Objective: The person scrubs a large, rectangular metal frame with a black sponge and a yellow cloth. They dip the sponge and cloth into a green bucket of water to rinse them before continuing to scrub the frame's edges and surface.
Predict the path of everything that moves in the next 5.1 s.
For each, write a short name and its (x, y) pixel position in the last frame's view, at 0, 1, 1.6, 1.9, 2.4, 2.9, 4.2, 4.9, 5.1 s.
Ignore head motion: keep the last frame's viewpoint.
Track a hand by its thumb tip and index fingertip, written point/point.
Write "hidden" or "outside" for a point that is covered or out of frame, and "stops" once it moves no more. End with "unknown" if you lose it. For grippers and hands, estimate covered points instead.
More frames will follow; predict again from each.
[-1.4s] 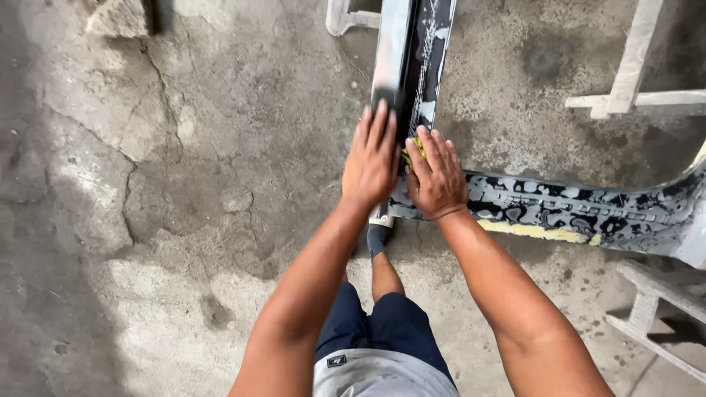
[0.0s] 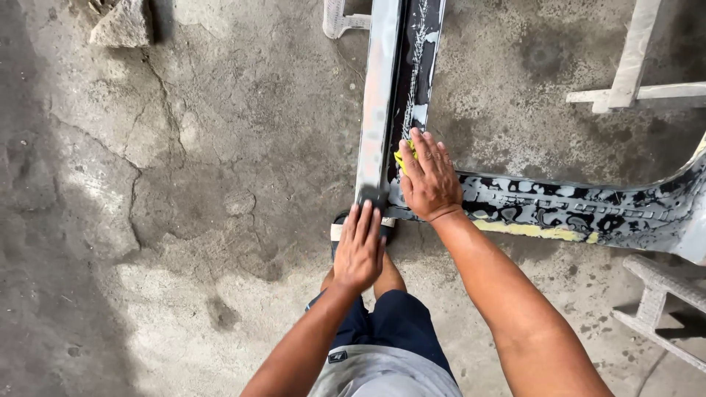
black sanding sponge: (370, 203) (375, 112) (374, 101) (367, 194) (372, 110) (379, 127) (338, 205) (394, 180) (398, 121)
yellow cloth: (406, 156) (404, 155) (403, 156) (404, 155) (401, 156) (404, 155) (391, 116) (438, 176) (440, 177)
left hand: (383, 236)/(376, 205) (388, 151)/(381, 116) (385, 138)/(378, 106) (376, 226)/(373, 201) (379, 130)/(374, 116) (386, 143)/(381, 123) (350, 215)/(334, 197) (424, 222)/(408, 188) (428, 160)/(409, 128)
right hand: (405, 173)/(404, 139) (404, 174)/(402, 141) (402, 171)/(402, 143) (404, 172)/(402, 141) (400, 172)/(399, 143) (404, 174)/(399, 144) (394, 130)/(389, 108) (438, 192)/(432, 171) (437, 194)/(433, 171)

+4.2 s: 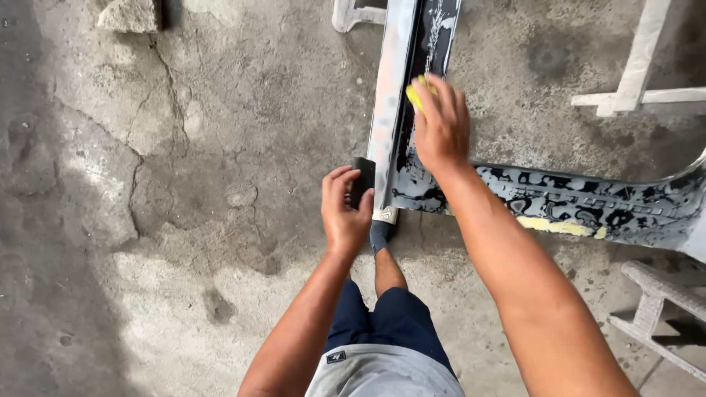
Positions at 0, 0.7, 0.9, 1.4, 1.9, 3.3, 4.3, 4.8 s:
black sanding sponge: (361, 181) (417, 161) (425, 100) (428, 60) (432, 63) (416, 143) stops
yellow cloth: (418, 95) (461, 159) (463, 159) (463, 156) (460, 156) (457, 161) stops
left hand: (371, 192)/(358, 171) (444, 205)/(430, 170) (453, 141)/(435, 108) (428, 109)/(439, 70) (436, 115)/(441, 77) (435, 180)/(427, 148) (439, 169)/(430, 137) (441, 176)/(423, 144)
right hand: (420, 109)/(418, 86) (460, 175)/(456, 152) (459, 177)/(457, 152) (458, 174)/(456, 149) (450, 178)/(455, 148) stops

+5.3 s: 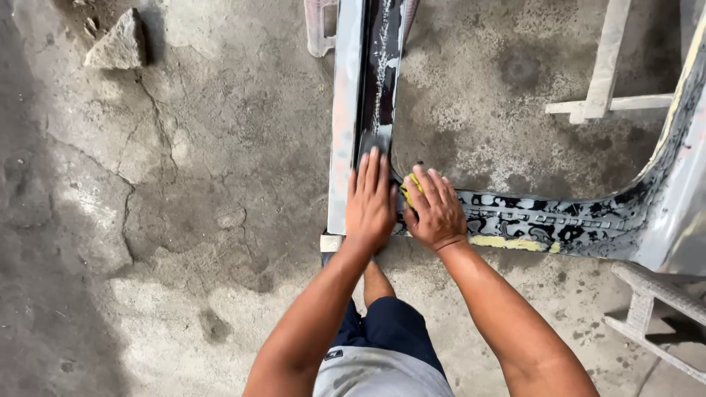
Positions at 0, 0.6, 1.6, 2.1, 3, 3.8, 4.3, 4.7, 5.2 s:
black sanding sponge: (374, 151) (375, 175) (377, 162) (376, 146) (382, 78) (377, 180) (375, 189) (376, 127) (379, 153)
left hand: (395, 192)/(383, 159) (397, 208)/(384, 177) (400, 199)/(386, 168) (400, 188)/(383, 155) (404, 120)/(390, 88) (395, 213)/(384, 184) (397, 225)/(382, 195) (398, 170)/(383, 138) (398, 191)/(388, 157)

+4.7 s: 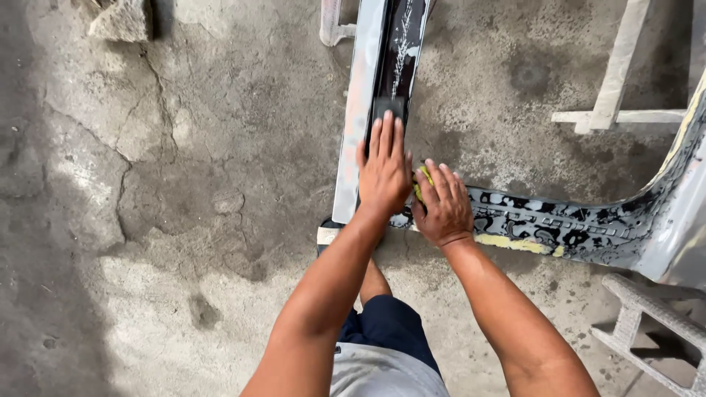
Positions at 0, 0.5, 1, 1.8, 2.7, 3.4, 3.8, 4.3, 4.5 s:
black sanding sponge: (388, 115) (389, 142) (398, 176) (378, 200) (349, 189) (353, 98) (361, 63) (373, 5) outside
yellow cloth: (422, 182) (423, 182) (438, 205) (409, 213) (271, 165) (323, 51) outside outside outside
left hand: (407, 160)/(394, 126) (406, 181)/(398, 146) (411, 229)/(394, 204) (383, 219)/(370, 207) (265, 177)/(266, 160) (322, 56)/(309, 54) (351, 7)/outside outside outside
right hand: (416, 198)/(419, 169) (419, 197)/(418, 171) (436, 208)/(442, 186) (426, 203)/(423, 201) (337, 205)/(347, 183) (342, 118)/(347, 89) (342, 88)/(351, 60) (351, 28)/outside (360, 3)/outside

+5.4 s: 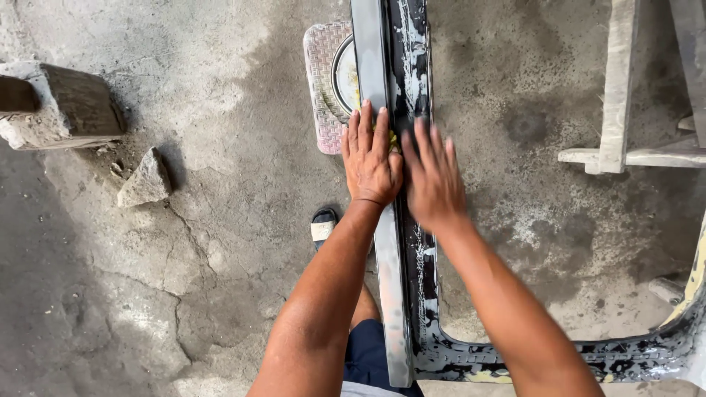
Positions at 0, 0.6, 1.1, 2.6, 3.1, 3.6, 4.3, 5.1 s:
black sanding sponge: (417, 132) (423, 140) (413, 65) (427, 206) (422, 139) (414, 55) (433, 119) (414, 114)
right hand: (406, 169)/(408, 134) (414, 172)/(413, 140) (401, 100)/(400, 61) (418, 238)/(416, 208) (418, 177)/(413, 139) (405, 87)/(407, 50) (418, 135)/(426, 104) (402, 131)/(418, 102)

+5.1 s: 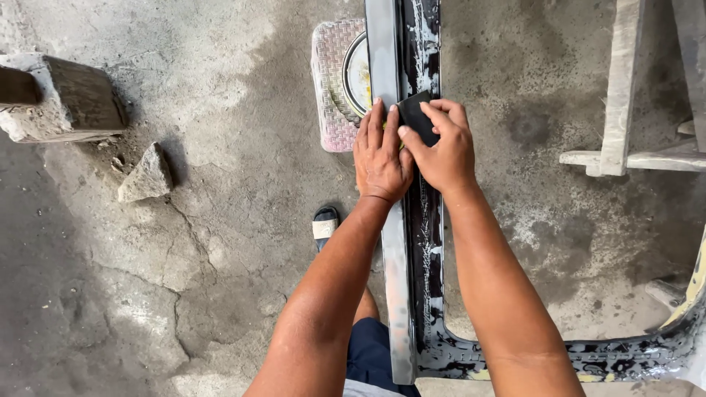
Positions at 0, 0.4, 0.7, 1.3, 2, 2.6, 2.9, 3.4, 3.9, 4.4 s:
black sanding sponge: (418, 116) (439, 134) (421, 62) (421, 117) (420, 60) (415, 50) (423, 110) (417, 88) (416, 59) (420, 48)
right hand: (405, 133)/(422, 104) (427, 141)/(457, 107) (407, 78)/(433, 37) (413, 129)/(425, 102) (406, 78)/(426, 46) (409, 76)/(408, 55) (415, 128)/(414, 109) (406, 99)/(408, 91) (404, 78)/(408, 54) (405, 66)/(411, 42)

